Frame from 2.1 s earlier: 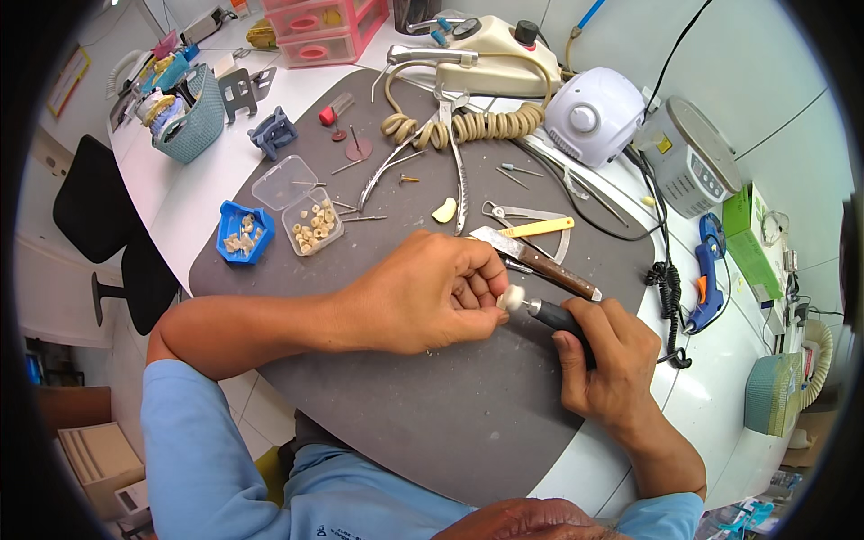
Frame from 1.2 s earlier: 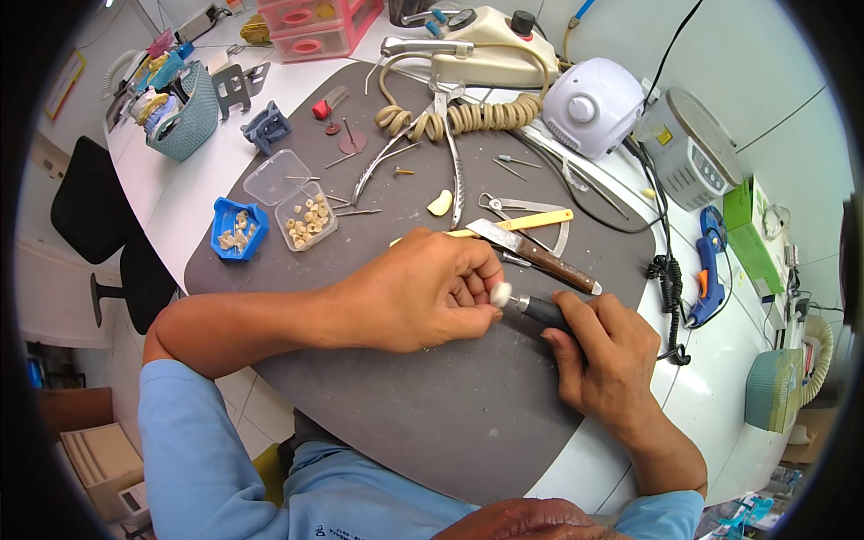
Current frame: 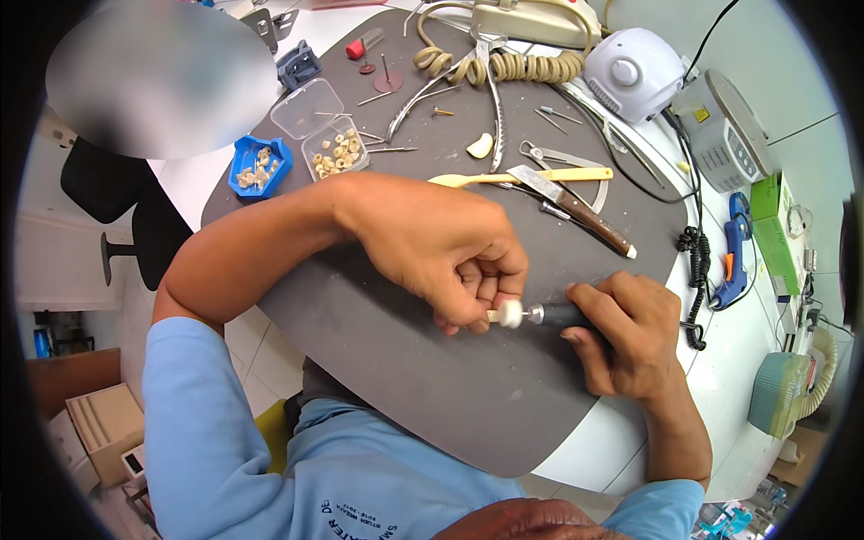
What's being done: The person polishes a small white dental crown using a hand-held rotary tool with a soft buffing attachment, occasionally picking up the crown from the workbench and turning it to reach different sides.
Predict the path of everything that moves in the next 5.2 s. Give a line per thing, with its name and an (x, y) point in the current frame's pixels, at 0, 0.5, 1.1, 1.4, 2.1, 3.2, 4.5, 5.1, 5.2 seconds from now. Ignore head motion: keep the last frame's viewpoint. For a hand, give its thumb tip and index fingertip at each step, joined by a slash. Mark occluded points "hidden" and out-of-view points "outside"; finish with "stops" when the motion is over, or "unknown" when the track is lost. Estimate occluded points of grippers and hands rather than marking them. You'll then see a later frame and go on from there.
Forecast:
dark rotary handpiece with white buffing wheel: (563, 316) (558, 318) (554, 323) (552, 323) (549, 330) (555, 325) (549, 325) (550, 334) (557, 332)
right hand: (559, 333)/(573, 296) (555, 340)/(565, 299) (554, 342)/(564, 300) (550, 342)/(562, 298) (549, 346)/(557, 301) (553, 346)/(563, 304) (549, 345)/(556, 300) (554, 347)/(561, 305) (555, 348)/(562, 306)

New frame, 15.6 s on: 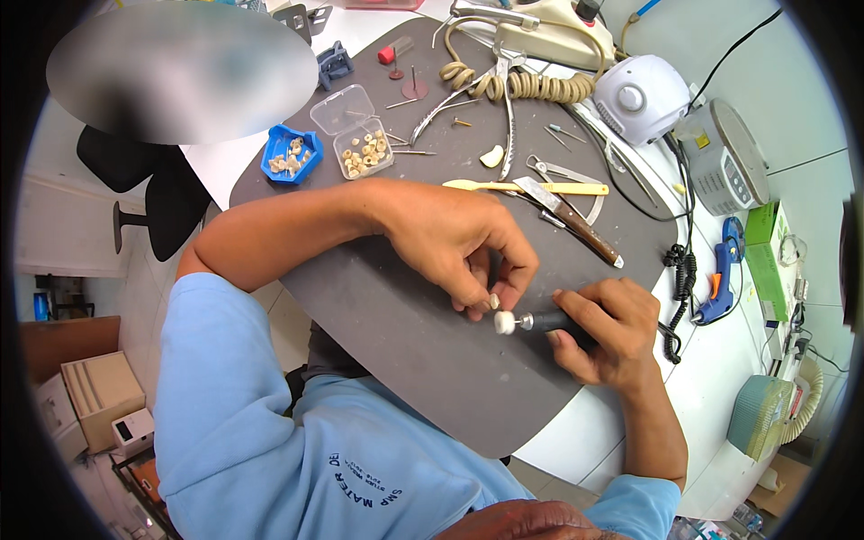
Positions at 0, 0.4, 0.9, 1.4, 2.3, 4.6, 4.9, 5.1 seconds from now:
dark rotary handpiece with white buffing wheel: (552, 321) (551, 320) (547, 320) (553, 314) (557, 315) (554, 298) stops
small white dental crown: (494, 301) (502, 297) (511, 287) (520, 278) (504, 287) (497, 287) stops
left hand: (482, 308)/(493, 311) (491, 310)/(498, 302) (498, 303)/(510, 304) (518, 279)/(528, 283) (494, 299)/(509, 291) (489, 289)/(501, 292) stops
right hand: (551, 333)/(560, 301) (552, 332)/(561, 300) (548, 332)/(558, 301) (552, 327)/(565, 296) (554, 325)/(566, 294) (554, 313)/(567, 278) stops

